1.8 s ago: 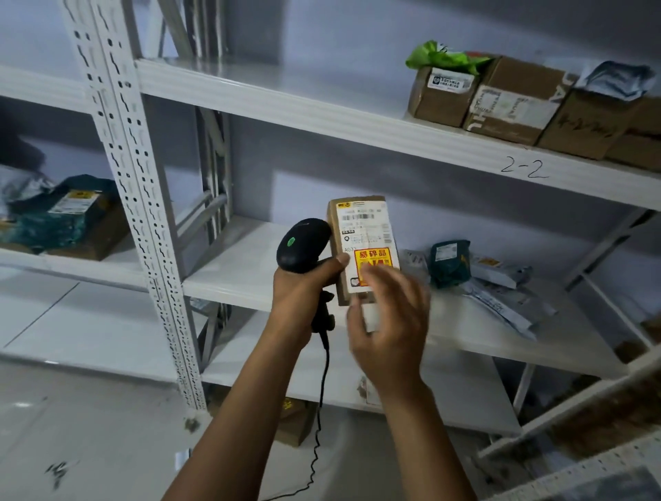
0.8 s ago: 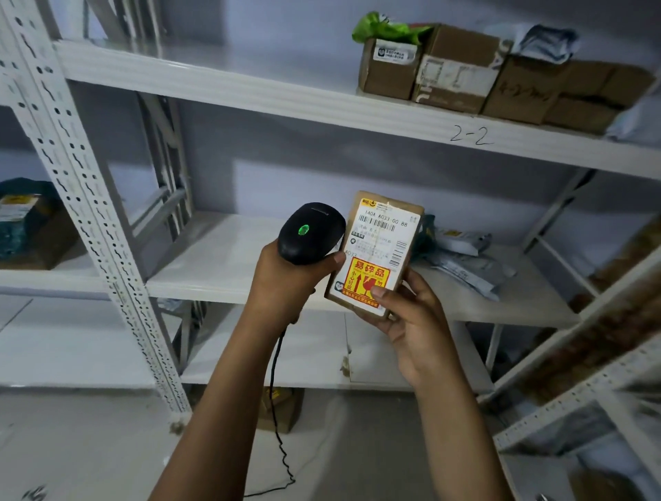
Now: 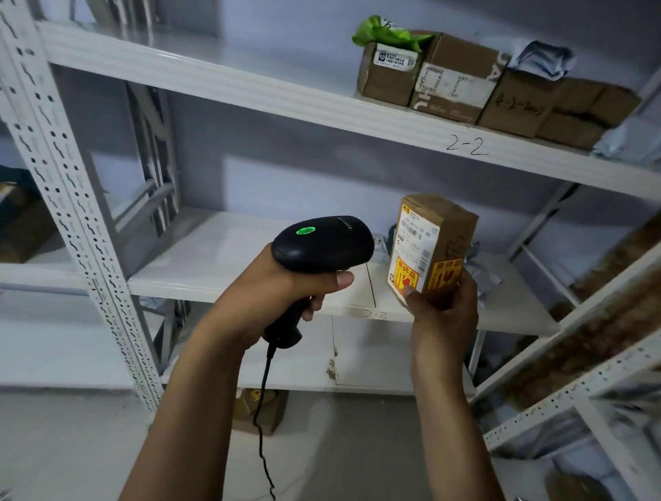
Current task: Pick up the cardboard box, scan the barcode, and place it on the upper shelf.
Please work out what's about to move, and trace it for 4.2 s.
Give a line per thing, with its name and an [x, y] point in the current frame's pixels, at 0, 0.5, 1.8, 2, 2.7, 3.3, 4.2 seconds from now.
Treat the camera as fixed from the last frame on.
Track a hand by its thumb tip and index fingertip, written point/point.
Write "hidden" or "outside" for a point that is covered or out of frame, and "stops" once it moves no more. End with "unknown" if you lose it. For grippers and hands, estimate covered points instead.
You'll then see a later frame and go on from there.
black handheld barcode scanner: [322, 245] [294, 246] [272, 241] [269, 243] [263, 240] [226, 234] [248, 234]
small cardboard box with fragile stickers: [431, 251] [431, 250] [420, 246] [416, 250] [404, 249] [370, 234] [353, 235]
left hand: [348, 281]/[341, 271] [317, 285]/[316, 275] [298, 275]/[291, 272] [297, 277]/[288, 273] [288, 275]/[287, 274] [255, 267]/[252, 267] [279, 269]/[272, 264]
right hand: [402, 288]/[443, 259] [401, 281]/[446, 256] [395, 280]/[433, 254] [391, 285]/[428, 257] [381, 282]/[414, 260] [350, 270]/[385, 241] [334, 276]/[367, 242]

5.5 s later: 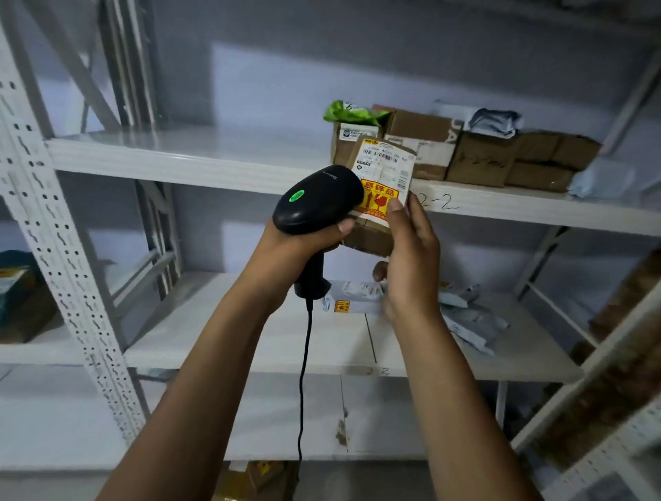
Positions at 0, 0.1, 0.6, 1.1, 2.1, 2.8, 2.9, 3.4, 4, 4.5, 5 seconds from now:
black handheld barcode scanner: [317, 200] [336, 193] [487, 188] [607, 175] [570, 115] [548, 106] [549, 105] [544, 106] [528, 93] [524, 110] [528, 171]
small cardboard box with fragile stickers: [379, 193] [396, 183] [549, 184] outside [600, 111] [558, 119] [554, 120] [542, 119] [533, 118] [542, 119] [553, 124]
left hand: [348, 229]/[336, 198] [368, 221]/[356, 190] [521, 217]/[504, 194] [634, 197]/[616, 177] [583, 138]/[576, 118] [562, 123]/[543, 110] [564, 121]/[546, 108] [557, 123]/[545, 105] [539, 110]/[538, 97] [539, 130]/[526, 116] [540, 186]/[535, 191]
right hand: [392, 202]/[397, 185] [398, 195]/[410, 175] [533, 195]/[538, 177] outside/[660, 157] [581, 129]/[578, 115] [549, 120]/[543, 106] [542, 123]/[541, 106] [530, 125]/[530, 109] [525, 134]/[550, 99] [533, 146]/[548, 117] [563, 184]/[554, 175]

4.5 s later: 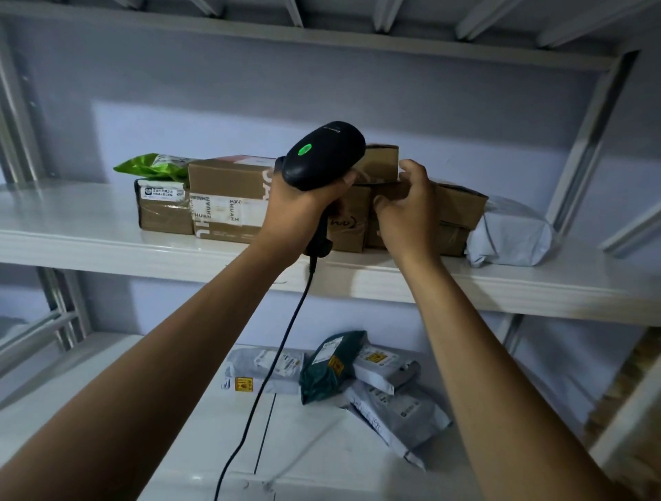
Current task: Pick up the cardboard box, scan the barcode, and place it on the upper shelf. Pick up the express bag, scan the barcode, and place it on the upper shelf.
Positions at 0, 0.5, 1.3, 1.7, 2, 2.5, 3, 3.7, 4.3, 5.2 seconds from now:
black handheld barcode scanner: [323, 156] [357, 235] [370, 351] [358, 362] [343, 371] [343, 368] [307, 364] [165, 366] [91, 374] [61, 380]
white express bag with fragile sticker: [385, 368] [385, 368] [385, 368] [389, 367] [384, 367] [403, 375] [390, 376] [243, 368] [189, 376] [174, 368]
left hand: [348, 181]/[335, 163] [381, 255]/[370, 263] [386, 364]/[376, 369] [371, 376]/[367, 376] [358, 383]/[357, 383] [359, 384]/[357, 384] [327, 382]/[325, 383] [196, 390]/[194, 382] [121, 409]/[118, 397] [80, 418]/[89, 390]
right hand: [382, 199]/[400, 162] [422, 251]/[408, 238] [407, 356]/[400, 359] [397, 373]/[397, 389] [380, 367]/[386, 378] [401, 374]/[400, 392] [372, 390]/[371, 403] [189, 422]/[206, 414] [182, 424]/[202, 415] [135, 439]/[160, 405]

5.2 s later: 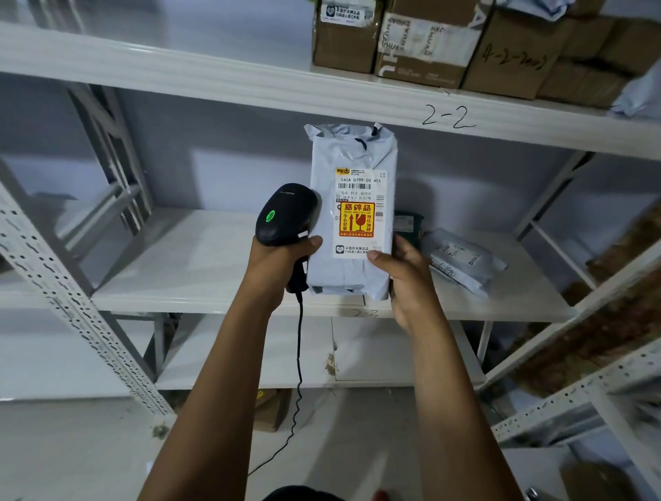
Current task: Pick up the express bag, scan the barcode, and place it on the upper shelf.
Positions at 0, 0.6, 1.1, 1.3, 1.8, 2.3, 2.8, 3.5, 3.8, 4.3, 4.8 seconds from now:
black handheld barcode scanner: [286, 215] [285, 215] [290, 207] [290, 209] [288, 211] [308, 211] [293, 198] [305, 193] [311, 194] [293, 194] [294, 197]
white express bag with fragile sticker: [351, 212] [373, 221] [406, 237] [403, 233] [407, 224] [403, 212] [391, 207] [382, 204] [379, 203] [370, 203] [373, 206]
left hand: [318, 243]/[308, 224] [310, 231]/[301, 226] [311, 229]/[304, 217] [310, 232]/[305, 218] [307, 234]/[304, 221] [326, 237]/[322, 228] [316, 219]/[309, 207] [324, 212]/[318, 215] [329, 219]/[323, 219] [313, 218]/[307, 210] [313, 222]/[307, 220]
right hand: [366, 257]/[369, 235] [366, 266]/[374, 253] [388, 275]/[397, 267] [386, 272]/[396, 265] [386, 263]/[396, 257] [382, 254]/[392, 246] [374, 254]/[386, 240] [371, 251]/[383, 238] [366, 248]/[380, 236] stops

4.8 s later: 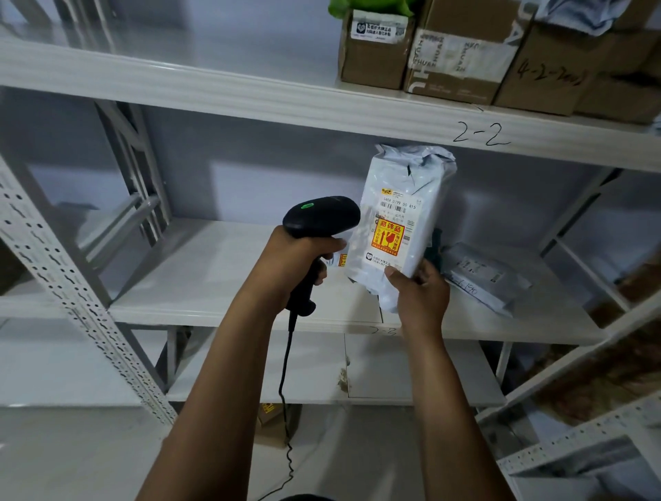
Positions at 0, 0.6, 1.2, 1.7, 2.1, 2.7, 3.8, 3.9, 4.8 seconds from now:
black handheld barcode scanner: [320, 217] [326, 225] [324, 232] [328, 235] [358, 240] [367, 220] outside outside outside
white express bag with fragile sticker: [399, 224] [400, 226] [402, 235] [409, 241] [435, 229] [454, 182] outside outside outside
left hand: [339, 243]/[333, 240] [343, 249]/[336, 249] [342, 259]/[338, 253] [352, 262]/[347, 251] [369, 280]/[370, 270] [390, 250]/[380, 232] outside outside outside
right hand: [387, 270]/[401, 257] [388, 274]/[401, 260] [391, 284]/[403, 269] [394, 293]/[407, 276] [421, 291]/[433, 269] [436, 245]/[451, 220] outside outside outside

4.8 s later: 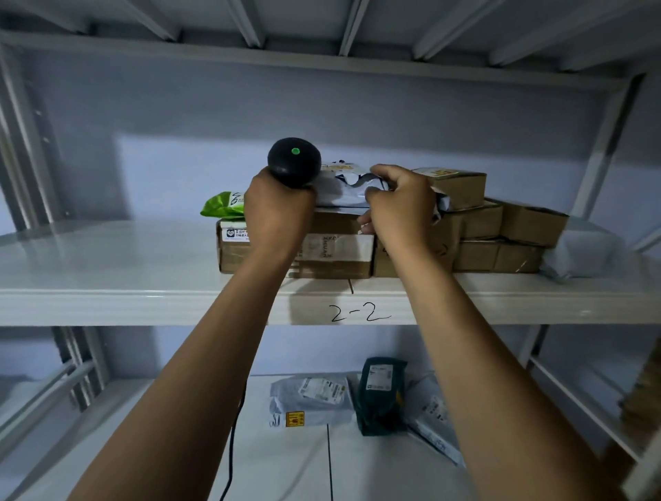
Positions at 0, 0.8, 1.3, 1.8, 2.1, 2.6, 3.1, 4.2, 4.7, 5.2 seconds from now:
black handheld barcode scanner: [294, 162] [294, 161] [326, 206] [428, 277] [452, 345] [443, 399] [438, 433] [410, 404] [310, 394] [164, 459]
flat gray express bag with white label: [432, 415] [432, 415] [432, 415] [432, 415] [432, 415] [468, 422] [450, 421] [450, 401] [371, 391] [271, 434]
left hand: [304, 192]/[299, 191] [311, 188]/[289, 177] [354, 214]/[332, 212] [437, 314]/[434, 309] [465, 377]/[453, 375] [460, 420]/[455, 416] [458, 455]/[456, 447] [444, 420]/[431, 417] [346, 421]/[332, 396] [209, 490]/[200, 448]
right hand: [377, 195]/[375, 166] [370, 200]/[376, 162] [391, 213]/[389, 213] [459, 274]/[460, 293] [485, 347]/[498, 355] [488, 421]/[496, 433] [469, 438]/[477, 458] [477, 428]/[479, 418] [412, 410]/[406, 412] [297, 486]/[292, 467]

